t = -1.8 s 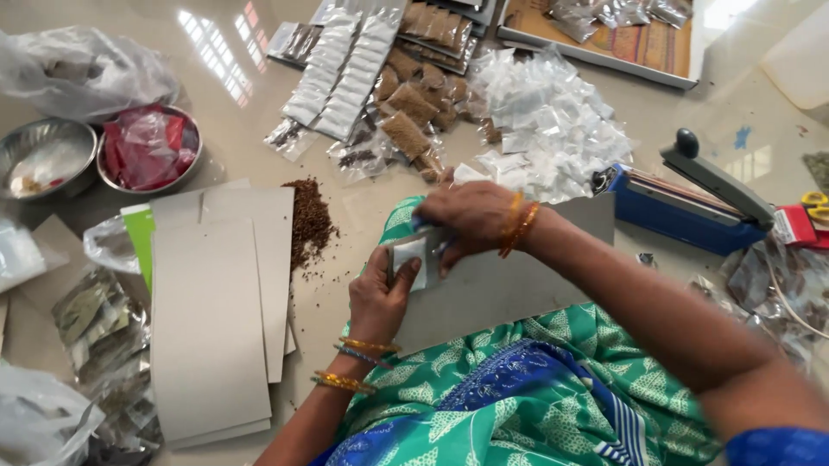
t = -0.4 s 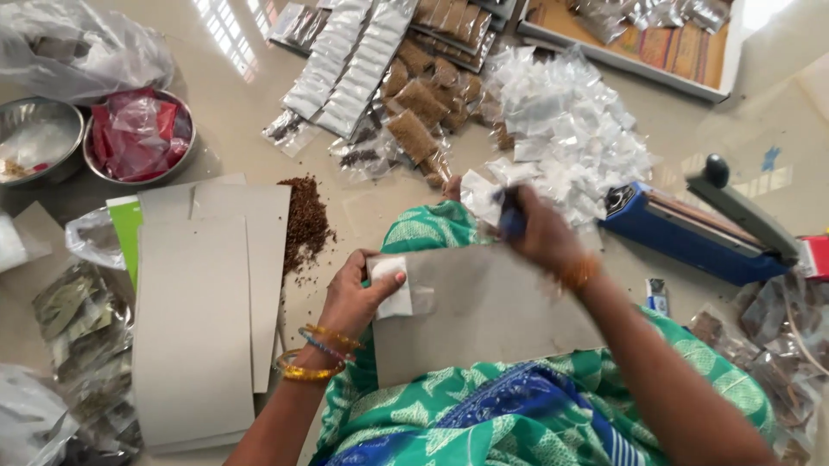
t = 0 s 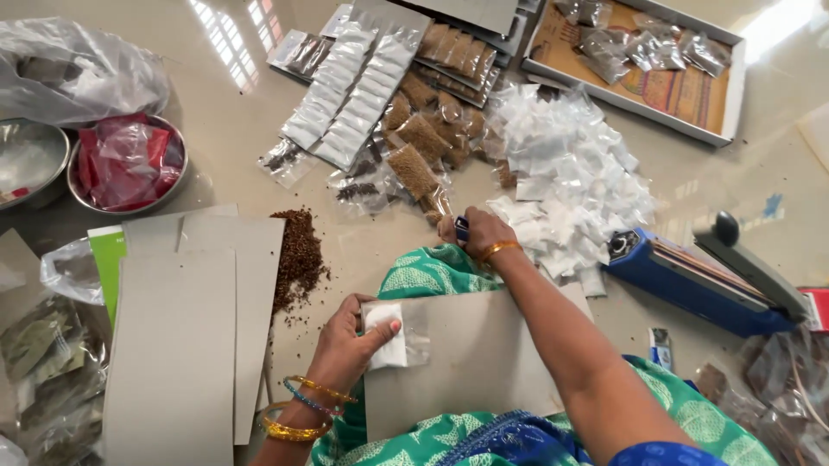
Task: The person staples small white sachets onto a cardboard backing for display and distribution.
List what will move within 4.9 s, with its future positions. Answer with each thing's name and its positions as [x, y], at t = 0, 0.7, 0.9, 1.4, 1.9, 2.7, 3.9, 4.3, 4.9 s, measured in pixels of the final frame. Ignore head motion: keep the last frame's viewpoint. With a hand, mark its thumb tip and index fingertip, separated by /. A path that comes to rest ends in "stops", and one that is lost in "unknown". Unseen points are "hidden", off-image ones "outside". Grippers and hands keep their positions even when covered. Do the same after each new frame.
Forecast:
grey cardboard backing sheet: [477, 360] [477, 354] [475, 352] [483, 333] [479, 335] [498, 351] [407, 318] [412, 331] [451, 335]
small blue stapler: [461, 229] [454, 307] [455, 320] [455, 290] [457, 283] [453, 279] [583, 254] [606, 254] [468, 305]
small white sachet: [387, 335] [382, 347] [383, 341] [383, 329] [383, 335] [401, 346] [301, 373] [301, 376] [374, 343]
small white sachet: hidden [404, 327] [407, 328] [406, 311] [408, 314] [425, 327] [320, 357] [321, 361] [391, 329]
left hand: [395, 322]/[384, 311] [353, 294]/[367, 289] [365, 304]/[378, 296] [392, 282]/[375, 268] [409, 300]/[404, 300] [426, 320]/[414, 302] [330, 335]/[332, 338] [330, 335]/[334, 337] [411, 253]/[404, 276]
right hand: [466, 235]/[471, 218] [438, 301]/[432, 273] [427, 306]/[425, 298] [429, 306]/[446, 288] [433, 305]/[449, 275] [453, 320]/[453, 257] [564, 261]/[592, 255] [576, 259]/[589, 255] [445, 317]/[456, 296]

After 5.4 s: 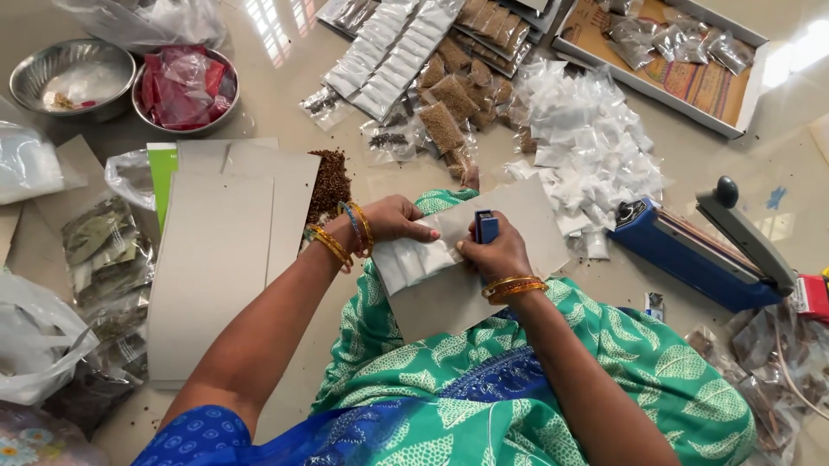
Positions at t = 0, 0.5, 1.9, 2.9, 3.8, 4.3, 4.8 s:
grey cardboard backing sheet: [469, 261] [467, 265] [511, 266] [468, 258] [460, 265] stops
small blue stapler: [486, 230] [467, 243] hidden [607, 259] [630, 247] [650, 329] [498, 248]
small white sachet: [390, 271] [390, 273] [412, 272] [377, 253] [372, 265] [377, 261] [379, 266]
small white sachet: [409, 261] [410, 265] [430, 265] [394, 247] [389, 259] [395, 254] [396, 257]
small white sachet: [434, 249] [432, 253] [453, 256] [418, 241] [412, 252] [419, 246] [418, 246]
small white sachet: hidden hidden hidden hidden [597, 256] [579, 332] [447, 218]
left hand: [434, 238]/[427, 238] [434, 240]/[425, 241] [451, 250]/[443, 232] [425, 224]/[416, 226] [418, 231]/[402, 237] [429, 223]/[418, 231] [425, 194]/[421, 216]
right hand: [459, 242]/[475, 229] [431, 264]/[473, 240] [564, 201]/[566, 161] [589, 258]/[613, 258] [616, 248]/[641, 241] [622, 333]/[636, 320] [483, 229]/[495, 216]

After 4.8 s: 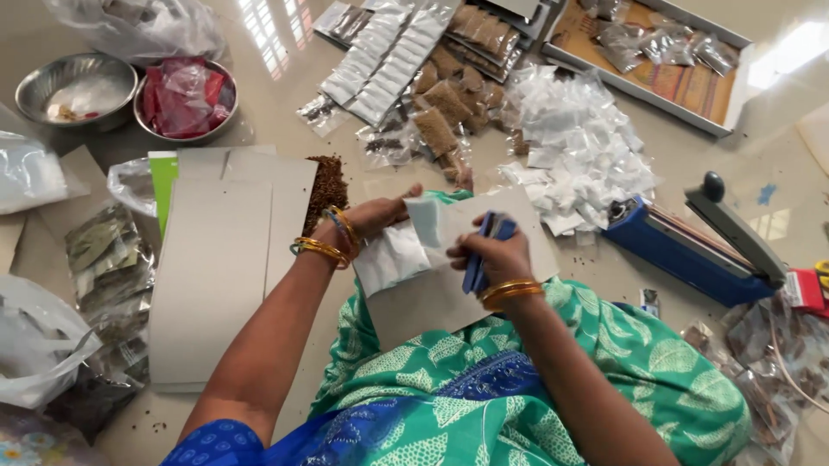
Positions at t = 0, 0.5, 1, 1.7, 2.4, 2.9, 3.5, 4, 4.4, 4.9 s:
grey cardboard backing sheet: [453, 268] [450, 270] [449, 273] [449, 271] [450, 270] [452, 270] [476, 273] [500, 284] [492, 270] [477, 282]
small blue stapler: [486, 250] [477, 258] [492, 246] [457, 225] [470, 220] [482, 212] [459, 223] [488, 227] [553, 334] [524, 237]
small white sachet: [369, 272] [368, 275] [367, 279] [366, 277] [367, 277] [366, 278] [371, 273] [375, 270] [378, 267] [388, 278]
small white sachet: [386, 263] [386, 265] [384, 270] [384, 268] [385, 268] [384, 269] [402, 271] [417, 273] [400, 261] [407, 271]
small white sachet: [408, 251] [406, 255] [404, 261] [401, 260] [404, 260] [403, 261] [421, 265] [437, 268] [421, 256] [426, 264]
small white sachet: [434, 221] [442, 245] [443, 241] [420, 247] [427, 247] [433, 243] [451, 253] [463, 258] [447, 251] [448, 257]
small white sachet: [534, 351] [534, 351] [534, 351] [534, 351] [534, 351] [534, 351] [534, 351] [534, 351] [530, 344] [479, 256]
left hand: [412, 198]/[411, 221] [428, 220]/[410, 238] [421, 242]/[413, 238] [408, 185]/[413, 230] [428, 230]/[413, 239] [426, 235]/[416, 238] [451, 247]/[436, 233] [456, 247]/[448, 226] [458, 238]/[456, 222] [486, 204]/[469, 223]
right hand: [470, 232]/[482, 219] [456, 267]/[460, 251] [469, 237]/[477, 224] [435, 238]/[440, 214] [441, 229]/[457, 212] [456, 227]/[475, 212] [477, 258]/[459, 216] [495, 246]/[500, 209] [543, 350]/[568, 329] [500, 243]/[514, 230]

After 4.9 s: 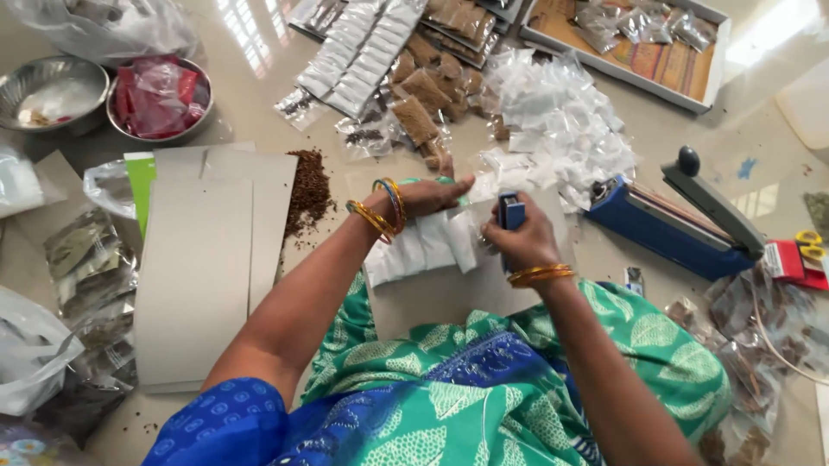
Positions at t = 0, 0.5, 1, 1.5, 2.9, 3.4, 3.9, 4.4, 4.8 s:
grey cardboard backing sheet: [466, 265] [471, 259] [473, 262] [486, 269] [485, 272] [486, 278] [443, 219] [430, 226] [444, 235]
small blue stapler: [510, 217] [508, 235] [510, 230] [505, 183] [485, 222] [490, 231] [583, 216] [584, 237] [575, 252]
small white sachet: [377, 265] [377, 265] [377, 266] [385, 271] hidden hidden [330, 270] [324, 276] [331, 276]
small white sachet: [395, 258] [395, 258] [395, 260] [409, 263] hidden hidden [346, 256] [338, 262] [348, 263]
small white sachet: [414, 250] [414, 251] [415, 253] [429, 258] hidden hidden [361, 244] [352, 248] [365, 252]
small white sachet: [437, 242] [435, 244] [435, 247] [447, 253] [448, 262] [447, 263] [375, 232] [367, 235] [382, 240]
small white sachet: [466, 238] [460, 235] [460, 238] [468, 240] [468, 255] [469, 256] [394, 220] [386, 222] [404, 229]
left hand: [472, 186]/[457, 207] [467, 223]/[446, 227] [466, 227]/[443, 229] [466, 232]/[449, 224] [475, 239]/[470, 228] [471, 241]/[472, 230] [398, 199]/[406, 200] [392, 200]/[400, 200] [416, 209]/[416, 197]
right hand: [487, 224]/[500, 211] [483, 225]/[498, 219] [482, 225]/[498, 219] [488, 226]/[509, 169] [503, 257]/[484, 213] [508, 242]/[507, 216] [561, 220]/[587, 220] [563, 245]/[574, 240] [548, 271]/[566, 278]

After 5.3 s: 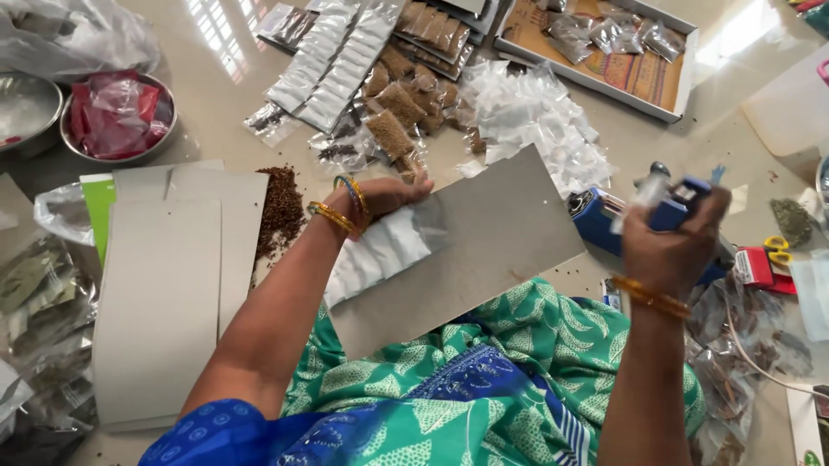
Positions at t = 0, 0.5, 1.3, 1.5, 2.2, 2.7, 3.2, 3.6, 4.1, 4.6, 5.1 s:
grey cardboard backing sheet: [447, 250] [449, 250] [437, 258] [435, 253] [441, 257] [446, 279] [436, 256] [373, 236] [426, 240] [425, 254] [430, 250]
small blue stapler: [679, 205] [476, 203] [505, 179] [466, 211] [481, 203] [462, 221] [552, 114] [459, 215] [587, 215] [589, 258] [593, 315]
small white sachet: [335, 285] [340, 282] [340, 287] [339, 286] [343, 286] [332, 294] [320, 302] [287, 316] [312, 290] [321, 295] [319, 289]
small white sachet: [354, 271] [357, 269] [357, 275] [357, 274] [360, 274] [351, 281] [341, 288] [299, 296] [330, 275] stops
small white sachet: [372, 258] [375, 256] [375, 263] [375, 262] [378, 263] [371, 269] [363, 276] [309, 278] [347, 261] [352, 265] [354, 260]
small white sachet: [390, 246] [393, 245] [393, 251] [393, 251] [396, 253] [389, 258] [381, 264] [319, 261] [365, 248] [368, 253] [372, 249]
small white sachet: [409, 234] [410, 233] [411, 240] [411, 240] [414, 242] [425, 261] [399, 253] [328, 243] [381, 236] [383, 242] [390, 239]
small white sachet: [644, 198] [434, 227] [434, 228] [432, 229] [435, 230] [446, 252] [416, 243] [337, 223] [401, 224] [403, 229] [410, 230]
left hand: [433, 187]/[419, 201] [432, 184]/[422, 180] [433, 215]/[431, 218] [433, 215]/[432, 215] [435, 219]/[429, 218] [453, 242]/[456, 223] [406, 231]/[401, 229] [322, 221]/[331, 221] [398, 204]/[399, 209] [417, 204]/[419, 207] [422, 202]/[428, 195]
right hand: [638, 211]/[675, 200] [446, 216]/[465, 195] [472, 199]/[521, 162] [453, 240]/[472, 196] [461, 235]/[474, 185] [479, 249]/[463, 217] [520, 151]/[525, 124] [454, 233]/[448, 191] [561, 223]/[569, 211] [525, 248]/[537, 233] [576, 318]/[600, 300]

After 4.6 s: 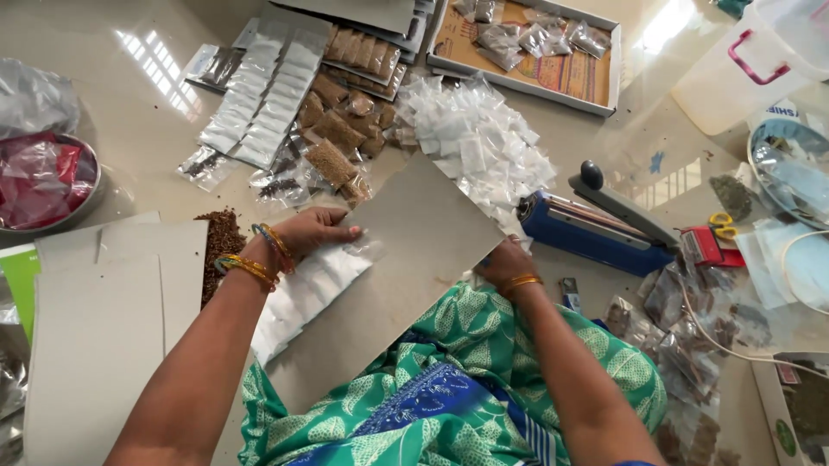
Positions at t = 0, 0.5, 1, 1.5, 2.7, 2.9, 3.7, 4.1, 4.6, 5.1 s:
grey cardboard backing sheet: [373, 282] [378, 277] [377, 274] [382, 268] [386, 278] [386, 273] [381, 275] [382, 275] [393, 278] [393, 284]
small blue stapler: [540, 262] [547, 320] [549, 348] [491, 274] [450, 212] [423, 228] [424, 223] [423, 224] [443, 203] [390, 204]
small white sachet: [266, 343] [264, 336] [271, 324] [268, 323] [294, 312] [291, 313] [287, 316] [288, 316] [296, 316] [298, 316]
small white sachet: [281, 322] [281, 316] [287, 308] [285, 304] [310, 297] [307, 297] [304, 301] [305, 300] [313, 302] [314, 302]
small white sachet: [297, 306] [299, 299] [304, 294] [302, 287] [326, 282] [324, 282] [321, 285] [323, 285] [330, 289] [332, 289]
small white sachet: [312, 290] [317, 285] [321, 282] [319, 271] [341, 268] [340, 268] [338, 271] [340, 271] [347, 276] [348, 278]
small white sachet: [328, 276] [335, 272] [339, 270] [336, 258] [354, 255] [355, 255] [354, 258] [355, 258] [364, 265] [364, 267]
small white sachet: [347, 260] [355, 259] [358, 258] [356, 244] [369, 244] [368, 243] [369, 249] [370, 249] [379, 255] [380, 257]
small white sachet: hidden [515, 320] [501, 365] stops
small white sachet: hidden hidden hidden hidden [392, 219] [383, 243] [384, 234] [384, 233] [393, 237] [396, 238]
left hand: [357, 233]/[362, 235] [362, 231]/[370, 220] [369, 232]/[372, 229] [362, 223]/[368, 213] [364, 177]/[369, 212] [368, 187]/[368, 219] [379, 229]/[349, 233] [379, 230]/[353, 234] [384, 236]/[356, 232] [382, 241]/[366, 236]
right hand: [480, 257]/[490, 241] [531, 326]/[552, 304] [533, 351]/[553, 341] [488, 283]/[502, 266] [427, 216]/[445, 197] [400, 234]/[413, 220] [396, 226]/[413, 212] [395, 226]/[412, 212] [413, 223]/[450, 186] [409, 240]/[390, 196]

